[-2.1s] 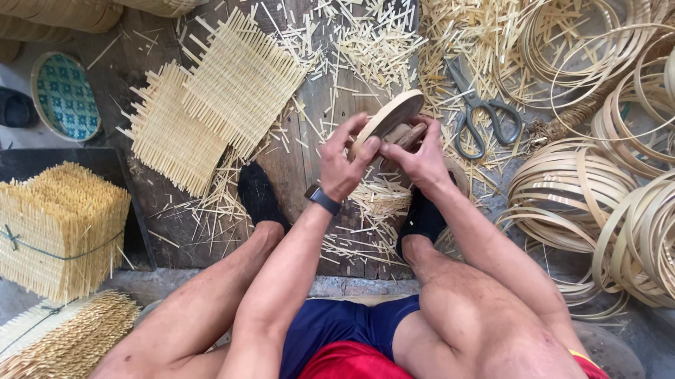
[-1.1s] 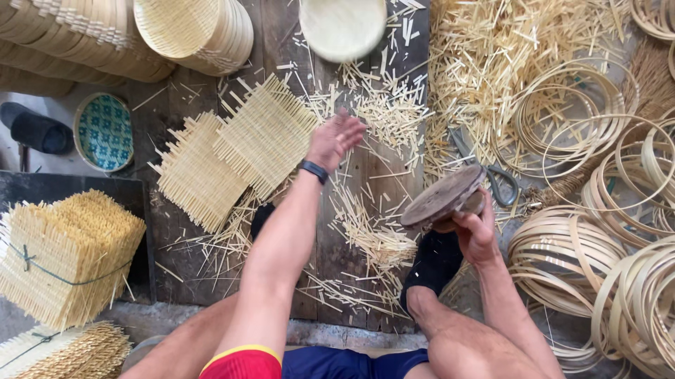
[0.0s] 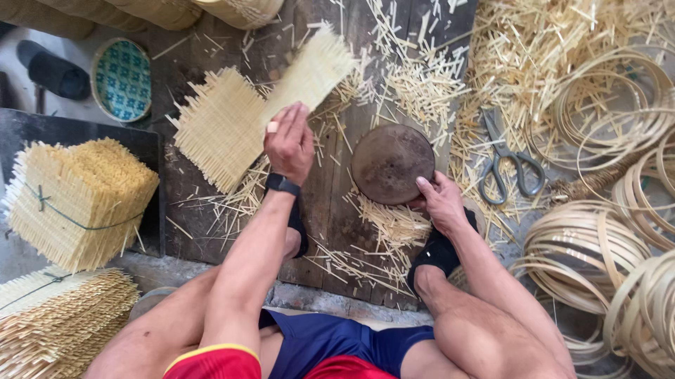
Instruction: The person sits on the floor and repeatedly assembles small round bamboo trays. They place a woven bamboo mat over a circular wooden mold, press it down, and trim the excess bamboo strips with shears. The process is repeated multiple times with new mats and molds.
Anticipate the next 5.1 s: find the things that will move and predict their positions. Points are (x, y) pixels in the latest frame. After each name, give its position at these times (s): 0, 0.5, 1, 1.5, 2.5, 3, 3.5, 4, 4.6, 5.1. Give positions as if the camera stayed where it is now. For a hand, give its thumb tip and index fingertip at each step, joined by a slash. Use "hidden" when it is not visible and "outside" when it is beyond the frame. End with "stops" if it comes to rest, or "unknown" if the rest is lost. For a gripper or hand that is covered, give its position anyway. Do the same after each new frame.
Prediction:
square woven bamboo mat: (308, 79) (393, 162) (389, 157) (384, 154) (406, 163) stops
thin bamboo hoop: hidden hidden hidden hidden (429, 282) (414, 232) (413, 212) (406, 184) (399, 160) (400, 153)
left hand: (305, 121)/(304, 108) (378, 193)/(366, 163) (354, 160)/(346, 149) (346, 148)/(315, 130) (400, 158)/(421, 213) (361, 162)/(396, 178) (361, 149)/(353, 175) (344, 136)/(344, 161) (344, 133)/(348, 145) (357, 153)/(356, 143)
right hand: (419, 180)/(416, 175) (427, 171)/(432, 163) (434, 167)/(436, 166) (579, 164)/(594, 161) (413, 225)/(410, 222) (425, 181)/(436, 159) (481, 165)/(494, 207) (489, 158)/(491, 200) (460, 159)/(454, 157) (445, 154)/(447, 144)

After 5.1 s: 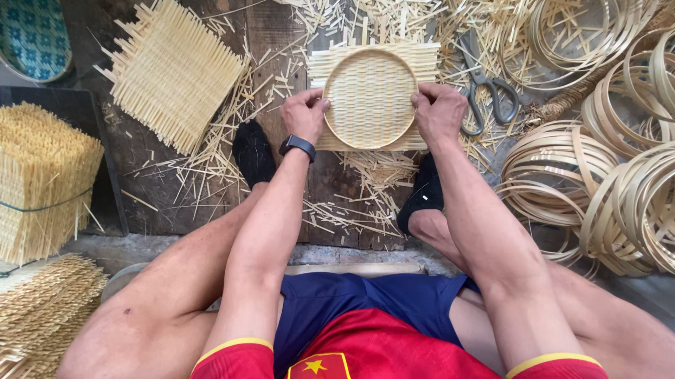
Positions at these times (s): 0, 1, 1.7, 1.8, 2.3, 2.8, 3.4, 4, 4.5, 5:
large metal shears: (479, 79) (479, 79) (479, 79) (479, 79) (479, 79) (479, 79) (479, 79) (479, 79) (479, 79) (472, 100)
square woven bamboo mat: (372, 98) (372, 98) (372, 98) (372, 98) (372, 98) (372, 98) (381, 112) (373, 117) (387, 110) (383, 120)
thin bamboo hoop: (370, 99) (374, 108) (373, 107) (375, 105) (385, 104) (384, 105) (379, 116) (372, 119) (384, 108) hidden
left hand: (325, 104)/(323, 93) (331, 109)/(323, 103) (330, 94)/(321, 93) (361, 63)/(356, 51) (384, 51)/(382, 52) (380, 50)/(377, 51) (375, 64)/(360, 58) (336, 89)/(338, 94) (378, 104)/(376, 75) (360, 156)/(362, 135)
right hand: (417, 95)/(418, 84) (419, 104)/(423, 95) (418, 105)/(426, 101) (406, 102)/(416, 117) (373, 152)/(374, 169) (388, 138)/(392, 154) (404, 51)/(420, 55) (348, 70)/(367, 75) (557, 107)/(575, 99) (467, 138)/(495, 118)

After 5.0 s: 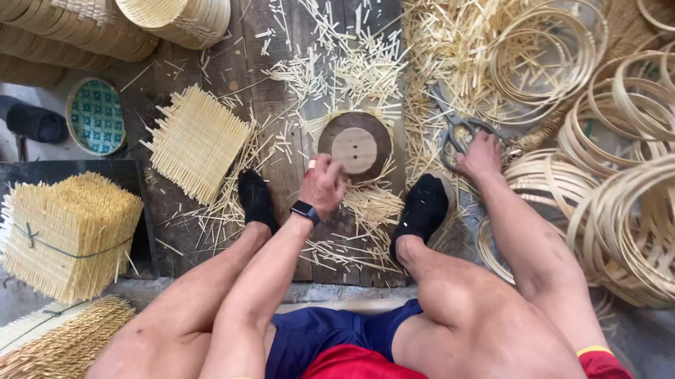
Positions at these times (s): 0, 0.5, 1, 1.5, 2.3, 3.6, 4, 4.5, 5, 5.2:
round wooden mold: (354, 146) (358, 128) (356, 137) stops
large metal shears: (455, 120) (449, 139) (409, 130) (417, 128) (410, 125) (408, 123) (410, 122) (407, 123) (407, 125) (414, 128)
square woven bamboo mat: (354, 146) (357, 125) (355, 134) (361, 137) (357, 138) (356, 138) (352, 134) (354, 133) hidden hidden
left hand: (341, 180)/(340, 161) (376, 157)/(361, 109) (379, 157)/(347, 115) (368, 168)/(368, 118) (368, 165)/(357, 118) (371, 168)/(367, 119) (371, 158)/(353, 114) (376, 158)/(356, 114) (364, 170)/(374, 126) (371, 167)/(362, 119)
right hand: (455, 156)/(481, 135) (436, 159)/(456, 156) (417, 146)/(439, 131) (437, 135)/(446, 127) (428, 141)/(440, 128) (426, 144)/(438, 123) (424, 143)/(440, 123) (417, 143)/(434, 125) (421, 144)/(440, 129) (430, 140)/(445, 133)

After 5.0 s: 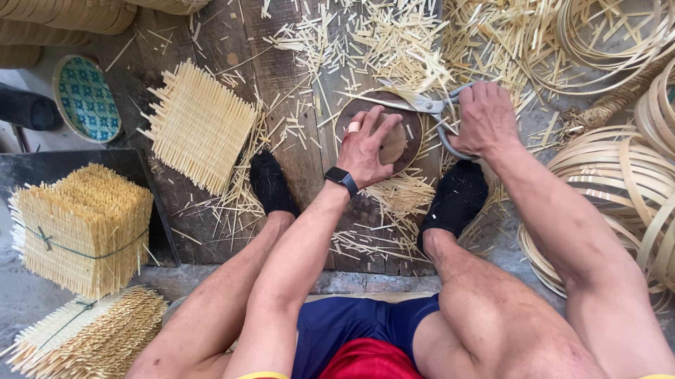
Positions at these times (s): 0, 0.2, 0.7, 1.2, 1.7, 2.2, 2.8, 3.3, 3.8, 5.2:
round wooden mold: (380, 133) (377, 132) (378, 132) (384, 146) (390, 146) (385, 147) (380, 132) (385, 126) (405, 133) (376, 131)
large metal shears: (438, 107) (446, 110) (462, 98) (508, 82) stops
square woven bamboo mat: hidden hidden hidden hidden hidden hidden hidden (375, 118) (403, 114) hidden
thin bamboo hoop: hidden hidden hidden (385, 139) (393, 141) (385, 145) (380, 132) (375, 118) (403, 114) hidden
left hand: (387, 167)/(398, 117) (396, 165)/(383, 110) (389, 171)/(395, 119) (383, 100)/(382, 95) (397, 98)/(394, 91) (345, 139)/(342, 135) (366, 164)/(373, 167) (352, 159)/(350, 141) (387, 128)/(384, 108) (341, 130)/(330, 117)
right hand: (455, 126)/(478, 107) (465, 119)/(484, 111) (477, 113)/(497, 106) (436, 132)/(441, 123) (425, 131)/(433, 130) (422, 148)/(430, 150) (412, 155)/(416, 158) (415, 146)/(433, 121) (400, 153)/(424, 121) (410, 144)/(407, 136)

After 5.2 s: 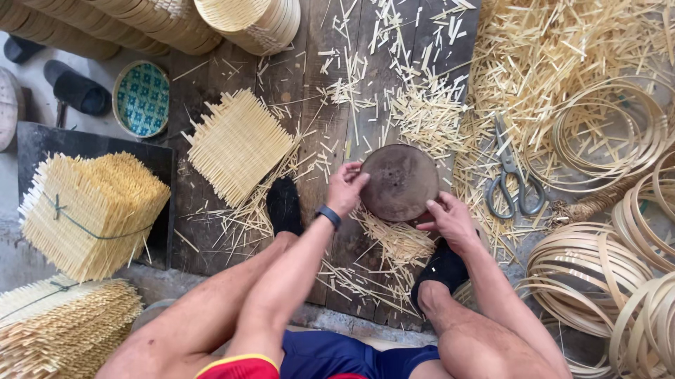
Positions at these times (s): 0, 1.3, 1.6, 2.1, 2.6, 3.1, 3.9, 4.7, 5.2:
square woven bamboo mat: (238, 146) (401, 186) (399, 182) (393, 180) (402, 189) stops
thin bamboo hoop: hidden hidden hidden hidden (589, 185) (472, 302) (409, 225) (404, 178) (407, 179)
left hand: (367, 176)/(360, 162) (376, 196)/(361, 172) (360, 181)/(356, 171) (351, 172)/(327, 159) (348, 143)/(337, 132) (437, 165)/(426, 222) (370, 161)/(359, 183) (365, 168)/(363, 163) (366, 170)/(362, 166)
right hand: (427, 200)/(424, 193) (432, 196)/(438, 185) (439, 194)/(449, 183) (619, 155)/(656, 151) (655, 140)/(650, 141) (448, 221)/(448, 217) (470, 189)/(468, 214) (448, 179)/(452, 173) (452, 182)/(453, 177)

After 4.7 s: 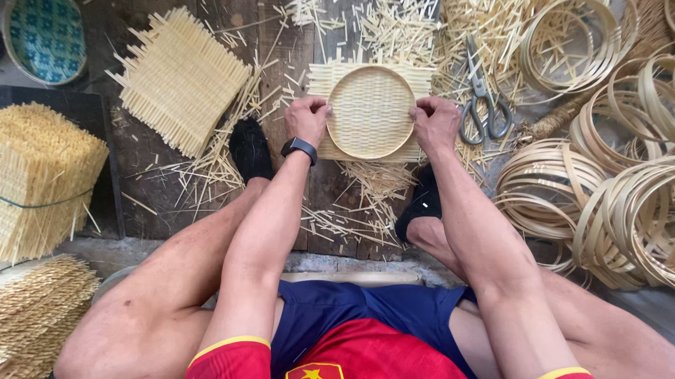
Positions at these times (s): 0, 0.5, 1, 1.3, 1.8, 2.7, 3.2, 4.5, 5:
large metal shears: (480, 93) (480, 93) (480, 93) (480, 93) (480, 93) (480, 93) (480, 93) (454, 126) (445, 117)
square woven bamboo mat: (370, 112) (370, 112) (370, 112) (370, 112) (370, 112) (380, 101) (396, 111) (393, 94) (393, 92)
thin bamboo hoop: (370, 112) (372, 113) (374, 110) (374, 112) (384, 110) (376, 116) (386, 110) hidden hidden
left hand: (327, 105)/(325, 100) (328, 109)/(323, 105) (331, 108)/(326, 103) (331, 106)/(326, 102) (386, 58)/(385, 54) (376, 62)/(371, 67) (390, 97)/(382, 74) (397, 134)/(386, 85) (402, 136)/(380, 86)
right hand: (415, 106)/(418, 100) (417, 111)/(418, 106) (417, 109)/(422, 103) (416, 112)/(419, 108) (370, 153)/(368, 169) (394, 66)/(394, 77) (548, 68)/(559, 84) (431, 126)/(432, 141) (443, 132)/(467, 119)

